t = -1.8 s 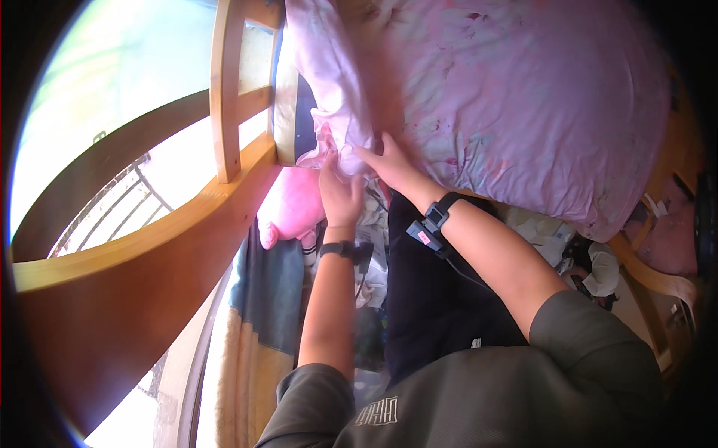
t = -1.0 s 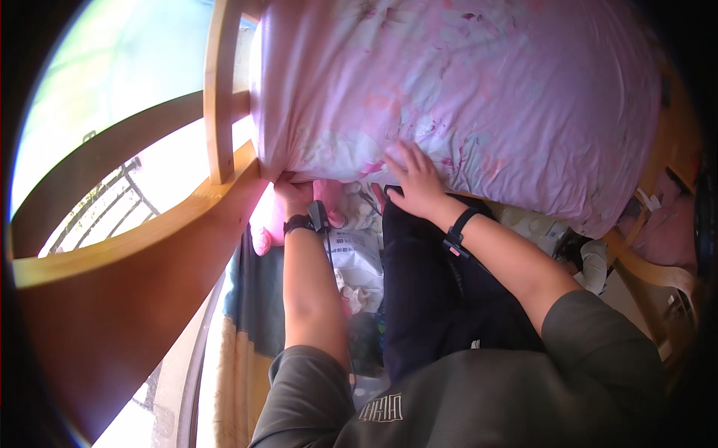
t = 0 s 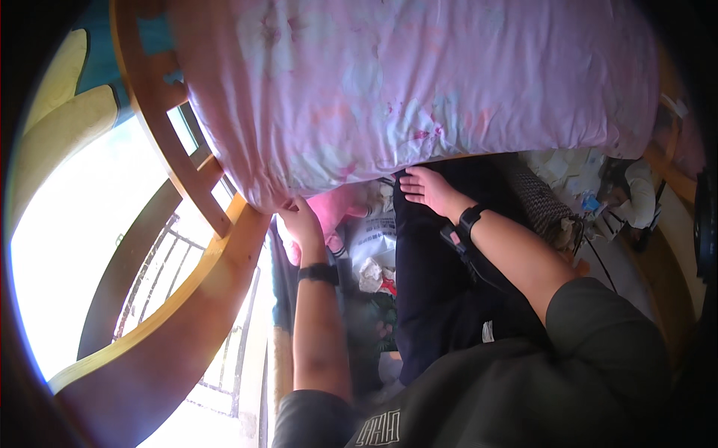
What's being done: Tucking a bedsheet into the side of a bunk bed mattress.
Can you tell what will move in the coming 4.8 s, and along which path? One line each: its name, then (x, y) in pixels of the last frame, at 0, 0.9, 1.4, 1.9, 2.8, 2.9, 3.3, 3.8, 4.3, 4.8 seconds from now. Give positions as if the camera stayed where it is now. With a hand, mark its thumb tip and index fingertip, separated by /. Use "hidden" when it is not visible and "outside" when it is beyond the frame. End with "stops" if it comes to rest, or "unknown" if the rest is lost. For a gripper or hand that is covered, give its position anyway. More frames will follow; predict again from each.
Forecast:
pink floral bedsheet: (415, 84) (405, 89) (388, 73) (406, 42) (412, 34) (411, 38) (412, 35) (435, 21) (436, 14) (440, 32)
left hand: (300, 191)/(290, 194) (265, 220)/(267, 204) (249, 184)/(259, 181) (270, 176)/(276, 163) (209, 104)/(224, 109) (209, 100)/(226, 100) (230, 102)/(238, 97) (244, 100)/(254, 104) (242, 107)/(266, 103) (237, 103)/(248, 101)
right hand: (413, 165)/(405, 171) (383, 156)/(378, 161) (371, 142)/(367, 149) (402, 143)/(389, 139) (380, 136)/(377, 137) (374, 109)/(372, 103) (238, 99)/(240, 73) (260, 87)/(269, 63) (260, 85)/(267, 57) (259, 96)/(266, 77)

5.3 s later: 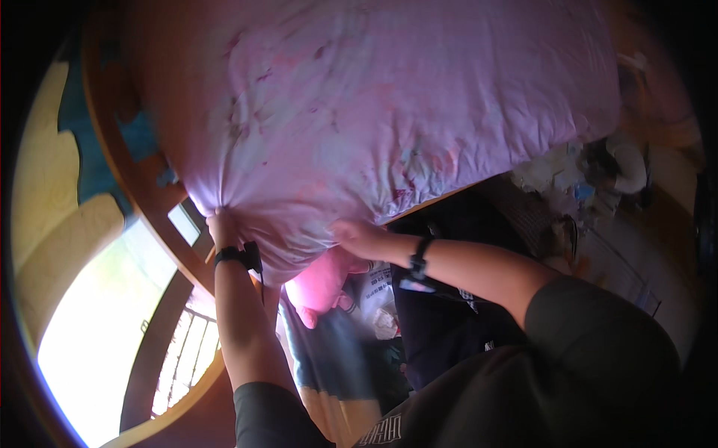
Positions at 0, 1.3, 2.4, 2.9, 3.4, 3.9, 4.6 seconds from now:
pink floral bedsheet: (359, 106) (510, 46) outside stops
left hand: (238, 193)/(234, 201) (429, 196)/(416, 201) (557, 184)/(544, 178) (516, 147)/(499, 136) (556, 153)/(538, 139) (641, 121)/(635, 112) (657, 139)/(650, 128)
right hand: (353, 225)/(346, 213) (508, 179)/(509, 159) (561, 238)/(558, 235) (553, 274)/(550, 269) (619, 269)/(618, 260) (582, 266)/(579, 263) (594, 280)/(590, 278)

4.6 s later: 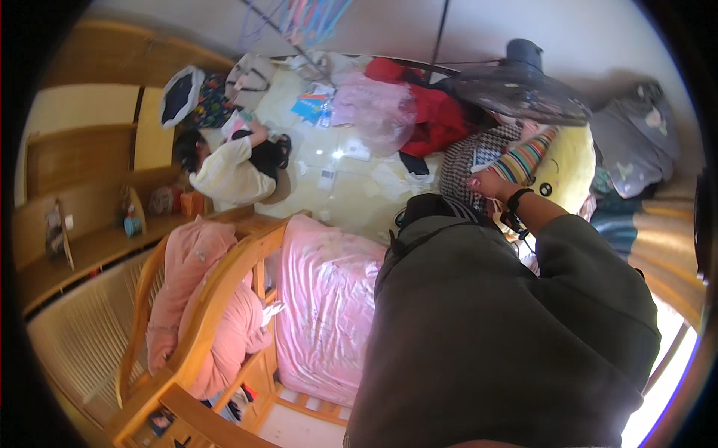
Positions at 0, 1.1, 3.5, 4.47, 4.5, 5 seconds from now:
left hand: (379, 325)/(380, 325) (372, 306)/(374, 308) unknown
right hand: (473, 184)/(474, 184) (486, 187)/(488, 186) (471, 179)/(473, 182) (469, 170)/(471, 176) (467, 169)/(469, 175) (375, 141)/(379, 143)

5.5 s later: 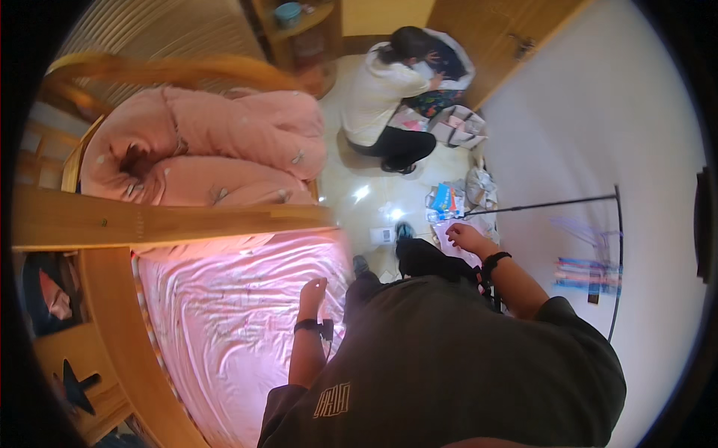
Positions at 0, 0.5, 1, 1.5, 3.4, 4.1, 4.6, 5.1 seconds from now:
pink floral bedsheet: (236, 319) (236, 319) (236, 319) (236, 319) (236, 319) (275, 328) (279, 347) (279, 325)
left hand: (324, 278)/(323, 281) (372, 362)/(373, 363) (374, 333)/(373, 332) (217, 286)/(213, 284) (411, 383)/(412, 379) (335, 332)/(329, 328) (320, 347)/(323, 340) (338, 330)/(333, 331)
right hand: (448, 230)/(447, 231) (406, 195)/(407, 199) (405, 196)/(407, 196) (453, 204)/(454, 205) (350, 260)/(356, 257) (338, 261)/(345, 261) (320, 256)/(318, 259) (306, 254)/(297, 257)

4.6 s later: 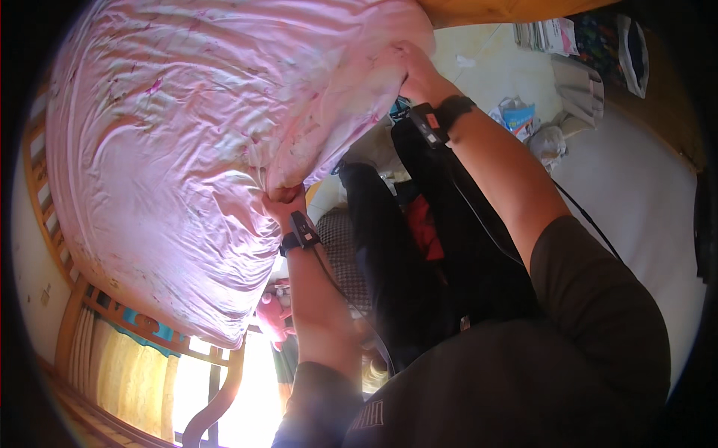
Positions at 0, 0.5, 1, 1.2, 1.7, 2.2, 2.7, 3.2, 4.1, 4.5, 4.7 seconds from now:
pink floral bedsheet: (202, 151) (230, 106) (225, 107) (206, 120) (222, 127) (218, 75) (207, 72) (197, 82) (218, 96) (200, 118) (222, 110)
left hand: (272, 171)/(283, 160) (318, 160)/(307, 154) (352, 131)/(350, 125) (372, 163)/(371, 158) (288, 179)/(298, 164) (306, 168)/(312, 170) (367, 121)/(347, 93) (383, 79)/(409, 81) (382, 87)/(367, 91) (378, 116)/(348, 99) (362, 113)/(342, 100)
right hand: (409, 31)/(396, 33) (422, 2)/outside outside outside (437, 20)/(415, 12) (433, 32)/(438, 37) outside outside (417, 11)/(418, 17) (433, 6)/(422, 9) (443, 12)/(448, 8)

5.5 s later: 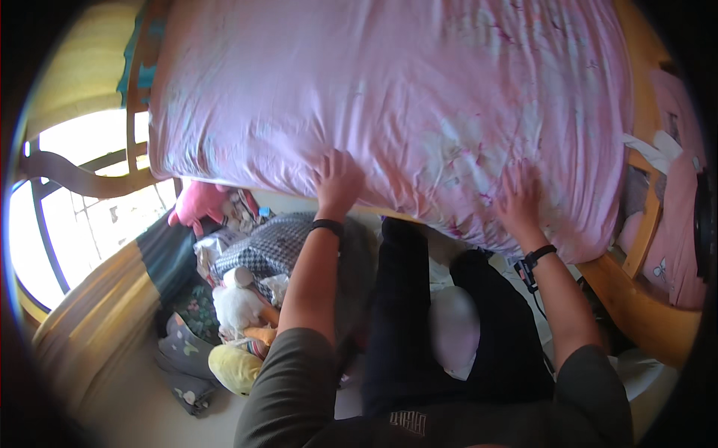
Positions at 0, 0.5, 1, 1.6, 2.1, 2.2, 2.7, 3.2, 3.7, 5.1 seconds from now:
pink floral bedsheet: (387, 101) (373, 124) (370, 141) (365, 126) (384, 103) (379, 101) (383, 82) (395, 87) stops
left hand: (352, 173)/(339, 153) (315, 181)/(310, 191) (309, 185)/(317, 186) (329, 189)/(343, 194) (350, 189)/(361, 200) (337, 192)/(342, 206) (368, 173)/(361, 200) (402, 152)/(385, 126) (407, 174)/(393, 143) (376, 205)/(391, 192)
right hand: (495, 199)/(498, 170) (430, 206)/(435, 210) (439, 194)/(433, 193) (432, 199)/(424, 199) (439, 214)/(432, 217) (445, 219)/(436, 221) (504, 233)/(495, 231) (553, 193)/(571, 179) (543, 52)/(550, 42) (432, 168)/(427, 163)

